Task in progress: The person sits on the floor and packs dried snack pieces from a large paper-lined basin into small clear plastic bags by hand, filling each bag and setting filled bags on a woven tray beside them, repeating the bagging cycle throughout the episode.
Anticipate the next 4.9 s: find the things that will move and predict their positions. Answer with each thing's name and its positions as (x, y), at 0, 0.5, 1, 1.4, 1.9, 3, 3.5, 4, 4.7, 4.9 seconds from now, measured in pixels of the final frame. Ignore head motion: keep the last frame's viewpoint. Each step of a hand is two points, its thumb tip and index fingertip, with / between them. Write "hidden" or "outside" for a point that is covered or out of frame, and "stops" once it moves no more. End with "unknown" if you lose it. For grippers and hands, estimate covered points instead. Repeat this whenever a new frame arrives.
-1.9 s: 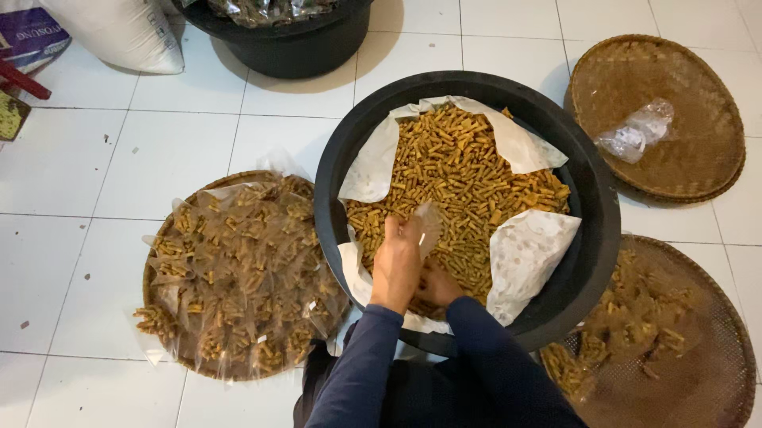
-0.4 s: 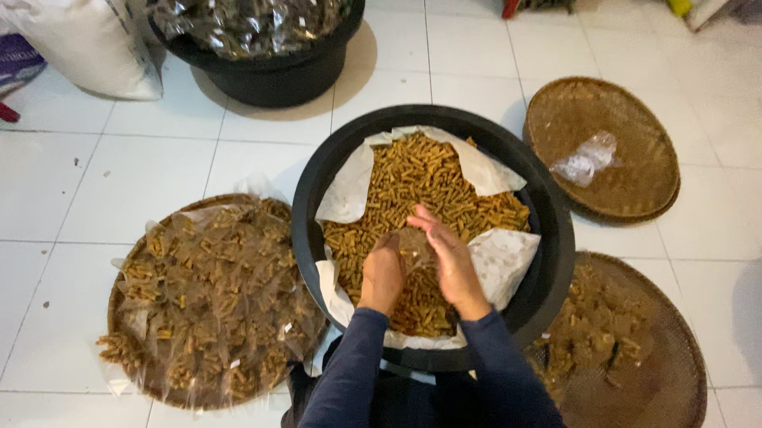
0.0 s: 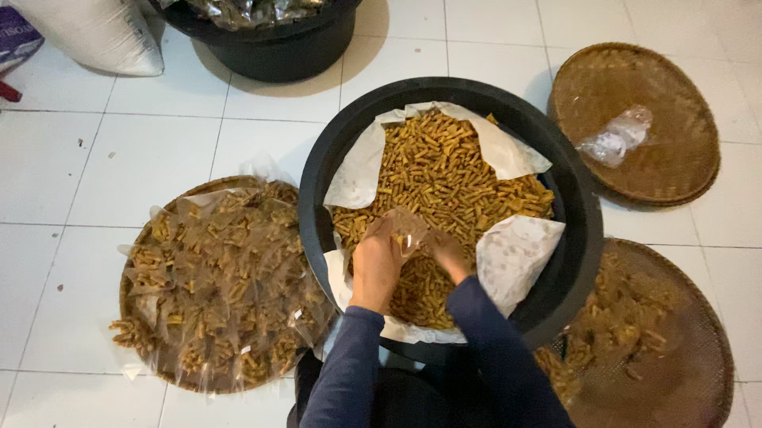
small clear plastic bag: (404, 233) (404, 236) (421, 236) (430, 227) (410, 232) (412, 240) (413, 243) (419, 242) (408, 242) (423, 244)
left hand: (392, 236)/(391, 216) (395, 240)/(394, 220) (415, 239)/(413, 222) (416, 237)/(422, 216) (397, 235)/(396, 213) (398, 241)/(397, 219) (400, 245)/(401, 222) (409, 244)/(409, 222) (390, 242)/(395, 221) (399, 245)/(408, 223)
right hand: (421, 227)/(435, 221) (372, 302)/(376, 270) (490, 213)/(472, 212) (450, 202)/(444, 198) (458, 205)/(456, 204) (386, 296)/(388, 266) (415, 240)/(409, 238) (454, 201)/(460, 201) (456, 204)/(463, 194) (442, 228)/(442, 203)

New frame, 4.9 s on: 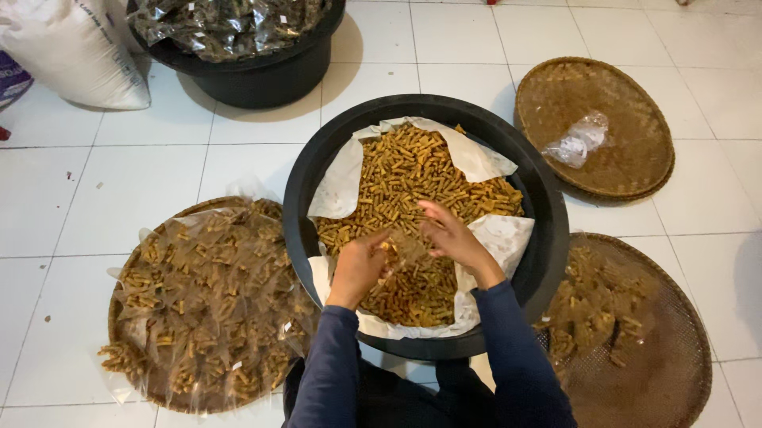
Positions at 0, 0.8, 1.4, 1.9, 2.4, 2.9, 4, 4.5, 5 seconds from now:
small clear plastic bag: (405, 248) (570, 345) (579, 405) (582, 383) (582, 383) (580, 383) (549, 346) stops
left hand: (381, 250)/(388, 229) (415, 254)/(421, 236) (401, 263)/(407, 246) (397, 266)/(401, 249) (397, 270)/(400, 253) (390, 273)/(394, 257) (386, 275)/(390, 259) (385, 275)/(389, 260) (380, 275)/(383, 260)
right hand: (421, 231)/(420, 209) (638, 350)/(634, 347) (572, 420)/(596, 424) (505, 341)/(507, 332) (547, 336)/(554, 340) (526, 398)/(561, 376) (585, 380)/(602, 375) (567, 346)/(578, 359) (459, 372)/(493, 371)

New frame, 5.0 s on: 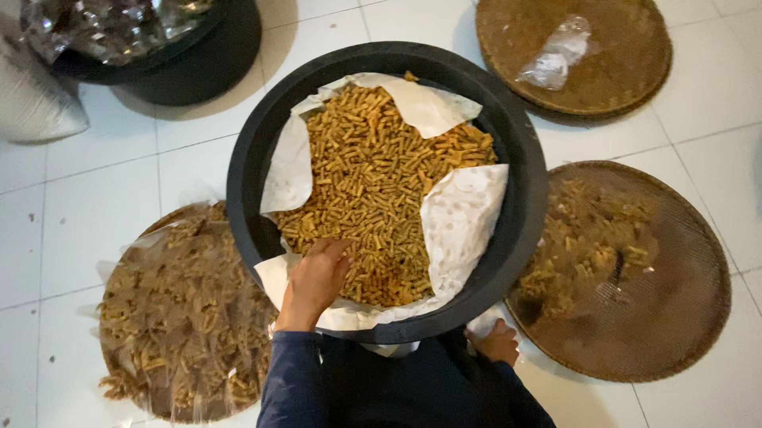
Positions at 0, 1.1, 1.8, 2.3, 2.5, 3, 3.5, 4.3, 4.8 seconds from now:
small clear plastic bag: hidden hidden hidden (611, 269) (536, 224) (366, 217) (385, 231) (405, 250) (407, 254)
left hand: (349, 259)/(350, 242) (357, 257)/(359, 241) (341, 235)/(345, 217) (289, 299)/(295, 280) (344, 283)/(349, 268) (379, 253)/(360, 224) (367, 230)/(365, 225) (385, 240)/(388, 235) (393, 245)/(394, 245)
right hand: (464, 329)/(499, 322) (472, 313)/(491, 312) (516, 323)/(521, 327) (652, 303)/(649, 305) (561, 236)/(557, 228) (389, 199)/(385, 196) (414, 187)/(394, 200) (413, 190)/(412, 184) (413, 189)/(421, 176)

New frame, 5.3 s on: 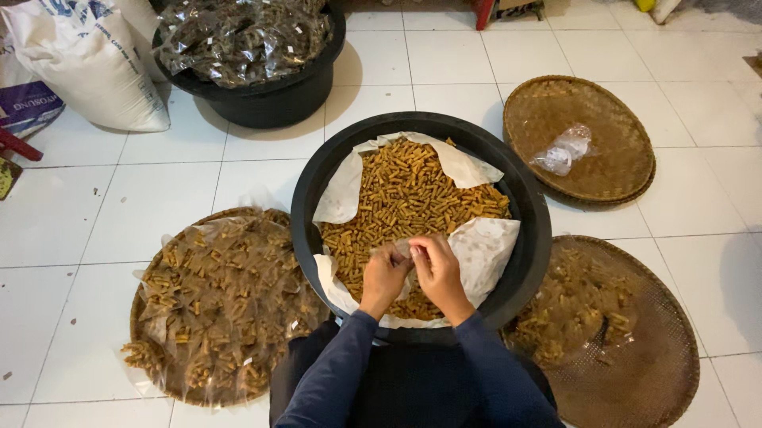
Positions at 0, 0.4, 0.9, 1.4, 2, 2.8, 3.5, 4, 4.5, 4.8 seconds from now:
small clear plastic bag: (405, 264) (399, 289) (375, 253) (409, 236) (378, 237) (375, 239) (373, 243) (392, 251) (400, 247) (393, 250)
left hand: (413, 259)/(399, 264) (402, 253)/(399, 255) (411, 275)/(414, 253) (404, 265)/(406, 255) (362, 240)/(369, 225) (368, 250)/(366, 233) (362, 243)/(364, 234) (378, 256)/(383, 241) (379, 250)/(383, 242) (377, 245)/(379, 234)
right hand: (414, 249)/(414, 242) (418, 254)/(409, 241) (430, 255)/(420, 248) (415, 249)/(405, 238) (382, 251)/(395, 246) (346, 263)/(360, 244) (364, 254)/(364, 256) (449, 219)/(439, 213) (423, 225)/(418, 228) (423, 223)/(405, 231)

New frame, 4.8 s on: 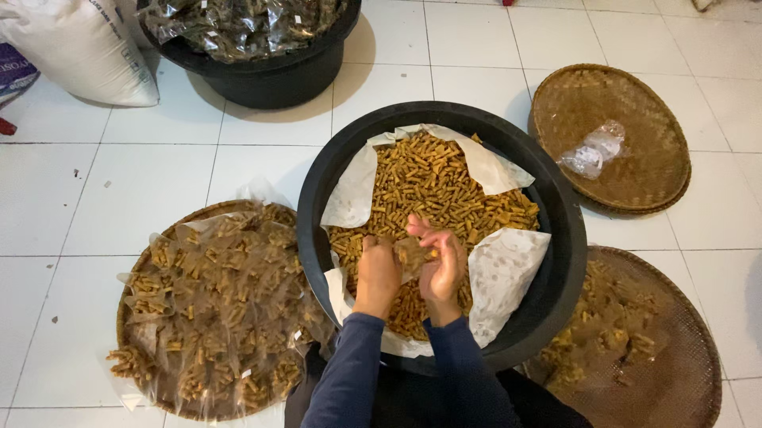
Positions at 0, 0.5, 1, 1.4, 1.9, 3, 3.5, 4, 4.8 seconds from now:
small clear plastic bag: (408, 258) (398, 250) (389, 248) (390, 247) (409, 244) (432, 246) (430, 261) (664, 340) (617, 372)
left hand: (390, 251)/(393, 239) (379, 257)/(389, 239) (371, 259)/(374, 230) (372, 255)/(374, 229) (394, 245)/(399, 222) (417, 243)/(421, 218) (425, 235)/(423, 218) (379, 236)/(381, 222) (366, 247)/(367, 233)
right hand: (448, 237)/(426, 244) (431, 201)/(430, 205) (376, 277)/(388, 248) (379, 281)/(381, 262) (460, 220)/(453, 210) (462, 212)/(447, 213) (433, 258)/(434, 252) (678, 349)/(676, 337) (527, 366)/(535, 357)

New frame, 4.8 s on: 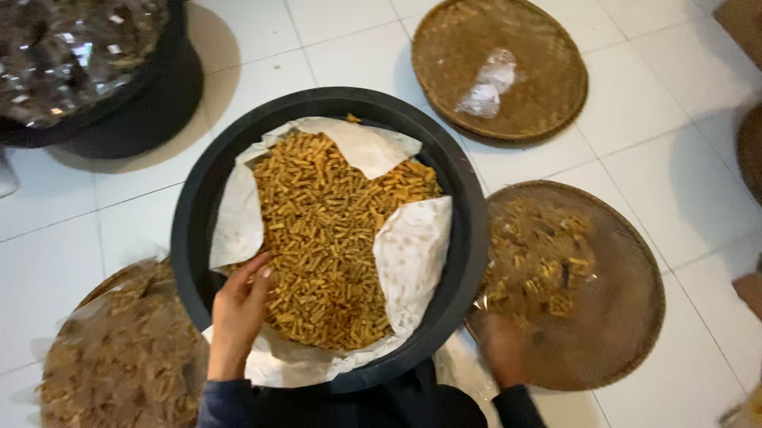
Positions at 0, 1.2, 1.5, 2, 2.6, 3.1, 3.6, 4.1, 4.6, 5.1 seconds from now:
small clear plastic bag: hidden hidden hidden (452, 240) (331, 199) (310, 232) (334, 268) (350, 275) (326, 264) (337, 251)
left hand: (268, 273)/(269, 257) (293, 260)/(289, 244) (296, 255)/(292, 239) (326, 252)/(325, 236) (337, 253)/(347, 249) (292, 248)/(296, 248) (342, 266)/(329, 275) (348, 272)/(336, 277) (353, 279)/(352, 267) (342, 274)/(336, 269)
right hand: (483, 321)/(489, 308) (454, 341)/(457, 339) (463, 341)/(465, 340) (485, 281)/(478, 284) (366, 214)/(367, 211) (342, 244)/(339, 248) (328, 252)/(327, 249) (373, 266)/(355, 261) (369, 248)/(358, 248) (351, 283)/(346, 278)

